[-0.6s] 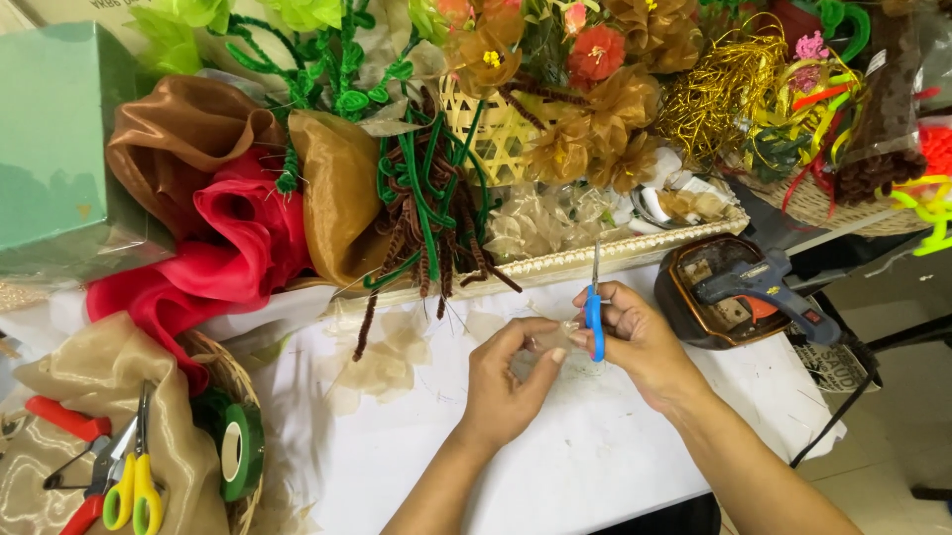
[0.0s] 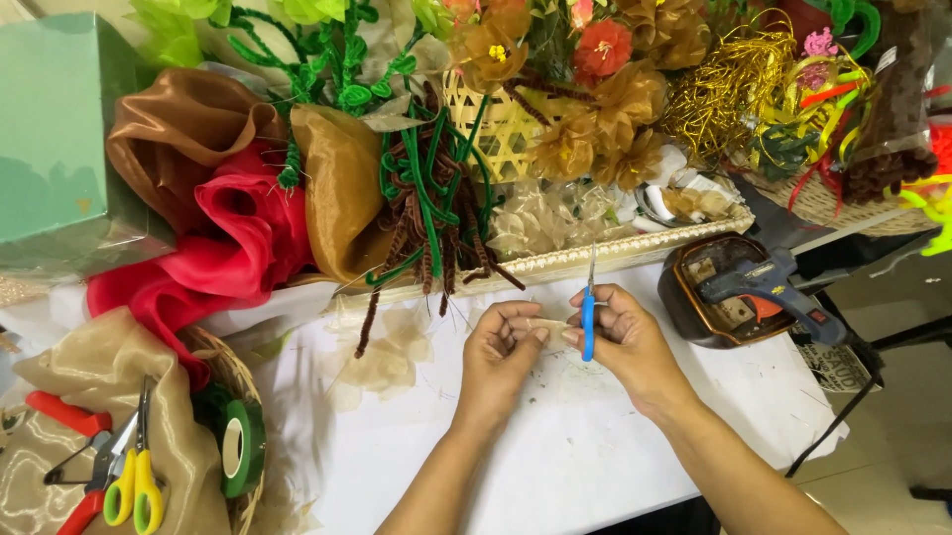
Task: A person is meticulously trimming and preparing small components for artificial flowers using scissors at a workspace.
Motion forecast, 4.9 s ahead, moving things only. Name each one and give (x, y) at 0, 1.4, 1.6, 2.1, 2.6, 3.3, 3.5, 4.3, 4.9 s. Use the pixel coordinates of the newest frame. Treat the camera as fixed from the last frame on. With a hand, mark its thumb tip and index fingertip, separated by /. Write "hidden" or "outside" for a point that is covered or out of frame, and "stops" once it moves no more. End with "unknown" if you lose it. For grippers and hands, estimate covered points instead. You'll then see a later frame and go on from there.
blue-handled scissors: (589, 306) (588, 308) (591, 306) (616, 368) (611, 363) (610, 361) (606, 359) stops
right hand: (565, 336)/(573, 302) (566, 341)/(572, 305) (569, 338)/(574, 303) (620, 413)/(615, 378) (617, 409)/(610, 378) (619, 408)/(615, 378) (615, 406)/(614, 375) (612, 402)/(607, 372) (614, 400)/(604, 372)

